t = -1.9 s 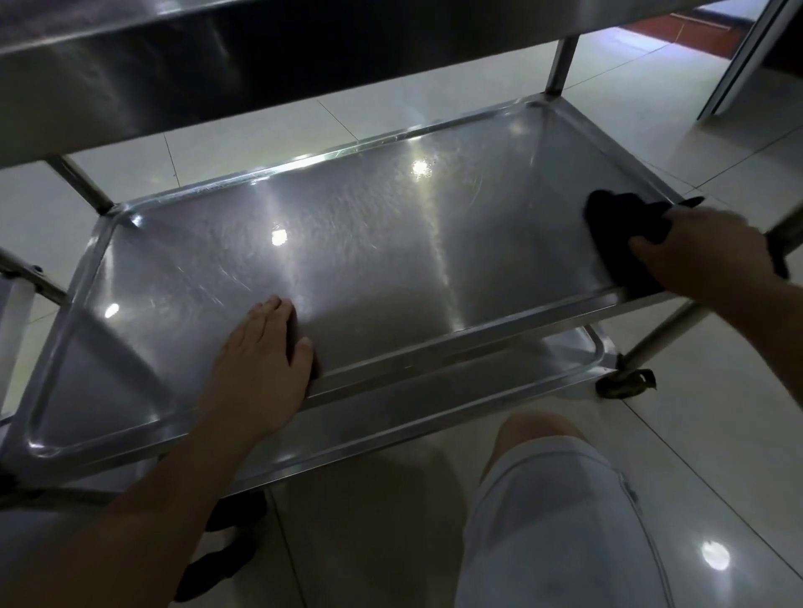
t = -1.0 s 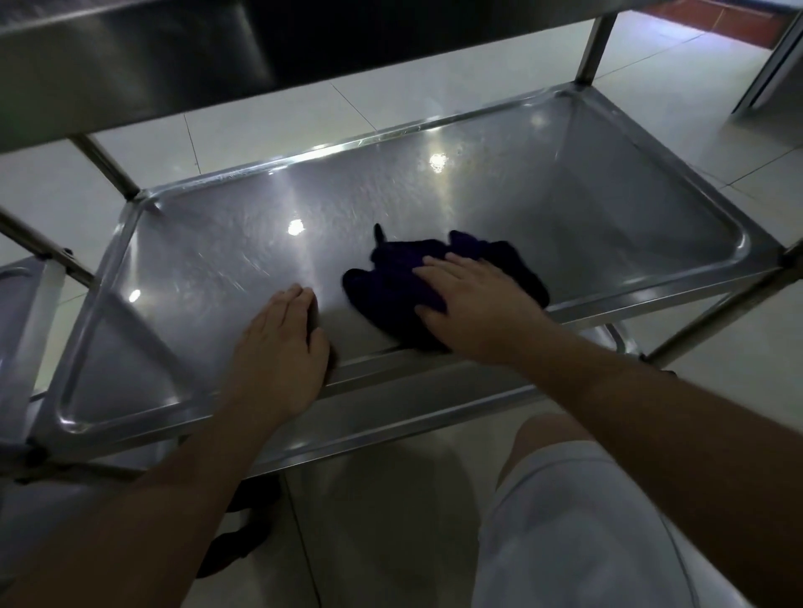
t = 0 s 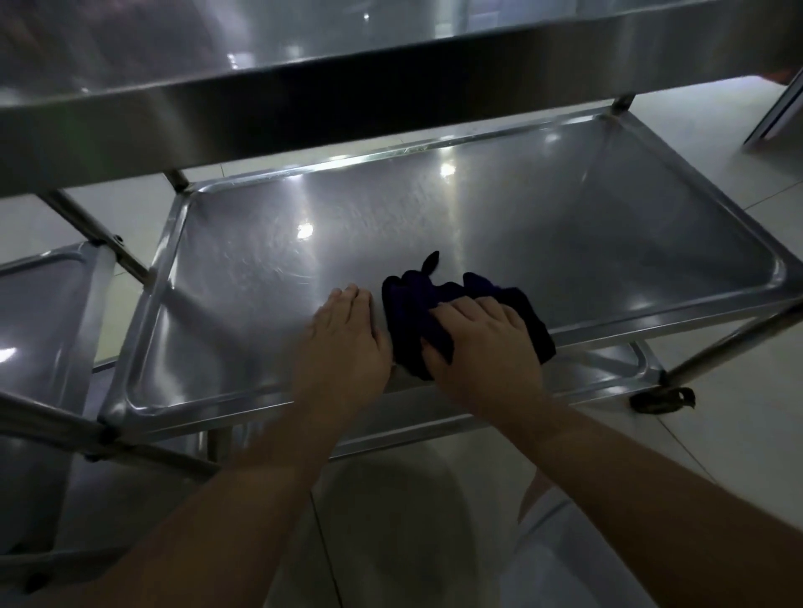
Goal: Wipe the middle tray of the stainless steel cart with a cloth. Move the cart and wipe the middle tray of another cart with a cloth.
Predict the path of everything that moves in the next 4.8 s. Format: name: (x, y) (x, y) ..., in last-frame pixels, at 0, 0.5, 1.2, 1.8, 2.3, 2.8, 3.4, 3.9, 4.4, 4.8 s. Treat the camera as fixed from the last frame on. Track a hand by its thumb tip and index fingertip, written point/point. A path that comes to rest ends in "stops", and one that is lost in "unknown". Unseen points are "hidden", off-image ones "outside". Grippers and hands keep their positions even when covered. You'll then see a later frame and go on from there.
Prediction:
dark purple cloth: (452, 316) (443, 312) outside hidden hidden hidden hidden hidden outside outside
left hand: (375, 324)/(361, 288) (377, 323)/(359, 285) outside/(277, 510) unknown
right hand: (430, 339)/(437, 331) (424, 343)/(438, 326) outside unknown

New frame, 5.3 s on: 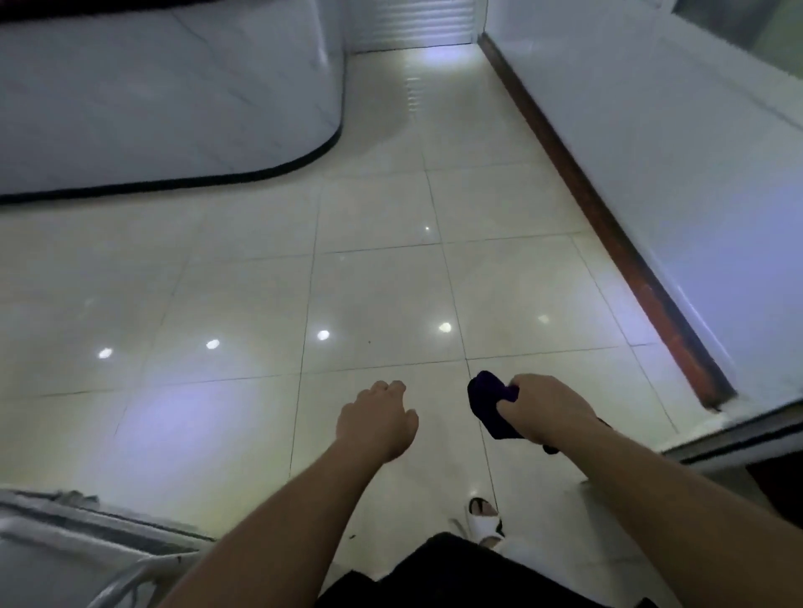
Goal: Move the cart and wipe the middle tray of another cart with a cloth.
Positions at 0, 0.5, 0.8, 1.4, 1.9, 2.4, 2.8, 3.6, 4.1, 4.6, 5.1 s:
dark purple cloth: (499, 406) (390, 293) (303, 262) (187, 234) (105, 281) (45, 376) (41, 421) (144, 494) (163, 567) (199, 574) outside
left hand: (411, 408)/(399, 386) (331, 337)/(315, 330) (259, 307)/(247, 306) (157, 284)/(143, 295) (117, 337)/(106, 358) (74, 422)/(69, 449) (102, 439)/(111, 461) (213, 490)/(224, 511) (209, 563)/(210, 568) (210, 578)/(214, 561) (213, 574)/(231, 566)
right hand: (506, 403)/(514, 412) (393, 285)/(404, 290) (306, 255)/(316, 257) (187, 225)/(196, 226) (104, 274)/(111, 270) (42, 373)/(47, 366) (36, 419)/(35, 411) (139, 491)/(141, 488) (158, 565)/(153, 581) (217, 563)/(220, 591) outside

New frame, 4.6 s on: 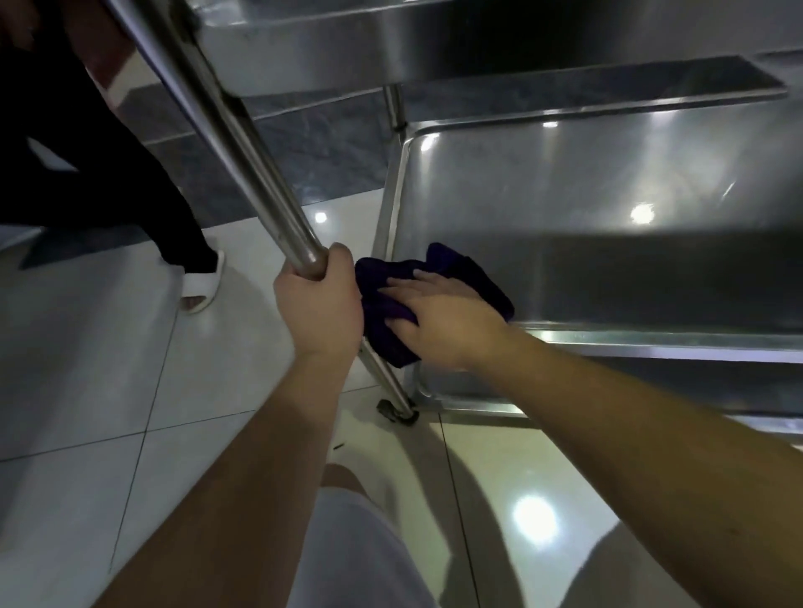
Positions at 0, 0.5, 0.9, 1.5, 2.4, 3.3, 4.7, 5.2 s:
dark purple cloth: (424, 298) (418, 219) (597, 195) (416, 282) (422, 249) (425, 287) (773, 283) (766, 281)
left hand: (339, 255)/(337, 274) (335, 259)/(326, 289) (339, 256)/(331, 281) (335, 256)/(331, 279) (337, 263)/(334, 281) (335, 261)/(331, 276) (477, 376)/(465, 394) (614, 295)/(590, 274)
right hand: (390, 311)/(376, 284) (387, 223)/(392, 207) (566, 198)/(585, 187) (380, 308)/(373, 271) (399, 265)/(391, 234) (392, 312)/(389, 273) (735, 295)/(733, 267) (731, 296)/(737, 257)

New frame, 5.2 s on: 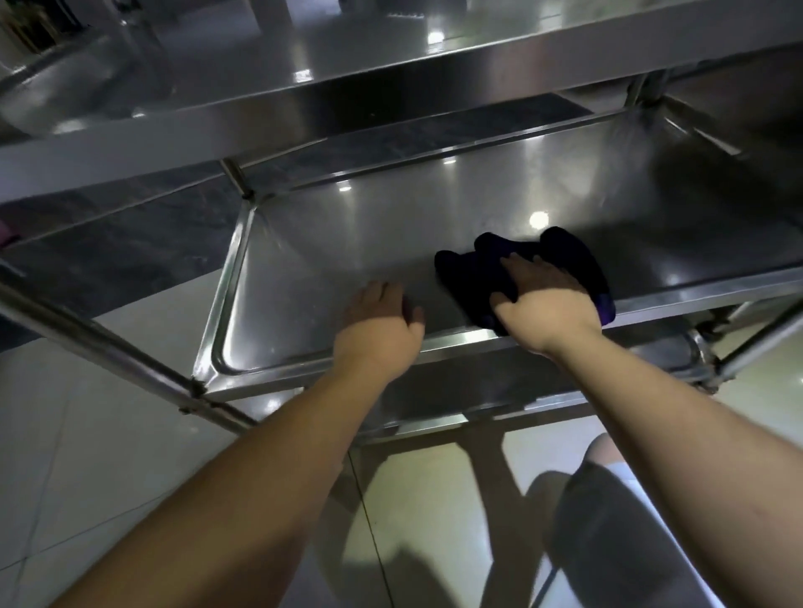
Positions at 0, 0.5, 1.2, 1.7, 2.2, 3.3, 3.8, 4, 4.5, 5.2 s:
dark purple cloth: (522, 276) (581, 264) (637, 241) (595, 202) (579, 186) (736, 194) (561, 201) (558, 212) (709, 238) (508, 290)
left hand: (414, 309)/(400, 295) (439, 304)/(423, 275) (446, 310)/(426, 277) (452, 309)/(427, 278) (453, 308)/(428, 277) (459, 302)/(433, 269) (462, 302)/(435, 271) (462, 302)/(436, 271) (450, 303)/(434, 273) (442, 301)/(436, 268)
right hand: (497, 293)/(505, 261) (560, 279)/(560, 248) (610, 250)/(617, 229) (579, 205)/(577, 193) (549, 195)/(555, 186) (707, 192)/(727, 175) (539, 219)/(535, 198) (549, 220)/(542, 201) (674, 238)/(687, 242) (479, 309)/(487, 302)

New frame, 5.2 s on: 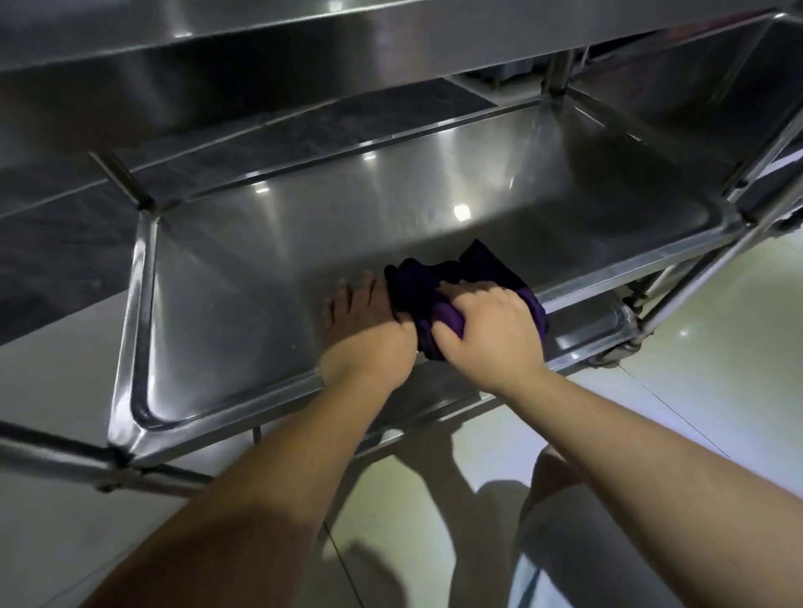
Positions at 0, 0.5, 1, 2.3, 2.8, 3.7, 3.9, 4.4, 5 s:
dark purple cloth: (464, 295) (453, 297) (454, 310) (389, 432) (307, 440) (289, 381) (394, 345) (314, 405) (456, 376)
left hand: (393, 313)/(381, 277) (396, 317)/(377, 275) (381, 321)/(387, 313) (319, 503)/(319, 474) (253, 500)/(237, 516) (225, 462)/(222, 477) stops
right hand: (437, 319)/(442, 309) (428, 311)/(430, 302) (434, 331)/(439, 317) (381, 423)/(402, 427) (295, 442)/(305, 435) (277, 396)/(275, 370) (382, 353)/(388, 334) (300, 430)/(300, 399) (440, 388)/(454, 364)

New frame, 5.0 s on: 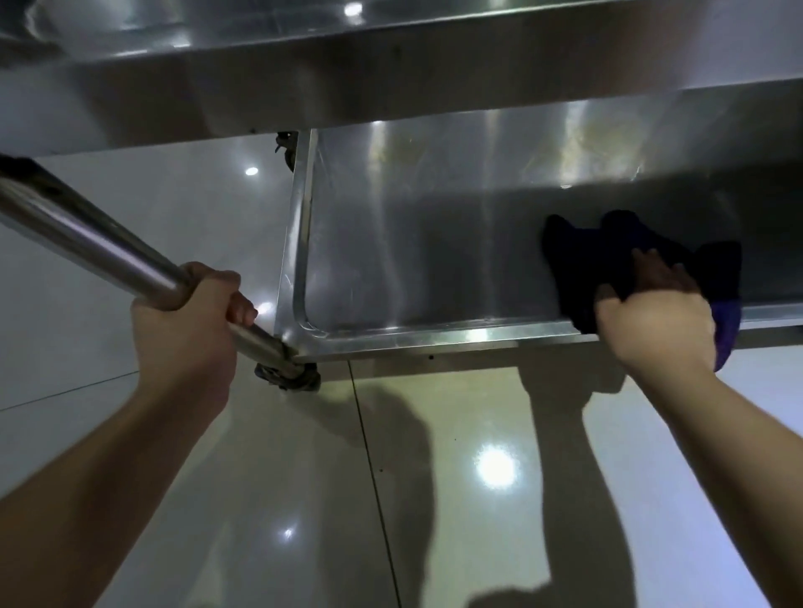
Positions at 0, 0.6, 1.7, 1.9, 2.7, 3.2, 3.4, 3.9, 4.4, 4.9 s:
dark purple cloth: (640, 276) (380, 195) (584, 287) (591, 286) (602, 283) (731, 257) outside (800, 231) (630, 215) outside
left hand: (232, 280)/(223, 296) (238, 287)/(220, 299) (258, 313)/(245, 334) (335, 417)/(313, 431) (518, 294)/(494, 264) (524, 298)/(489, 253) (522, 303)/(488, 257) (535, 304)/(487, 260) (566, 272)/(528, 233) (577, 279)/(521, 241)
right hand: (606, 287)/(637, 258) (352, 204)/(367, 175) (572, 310)/(553, 265) (574, 308)/(556, 265) (572, 309)/(555, 264) (709, 280)/(695, 234) outside (758, 243)/(770, 207) (613, 234)/(602, 197) outside

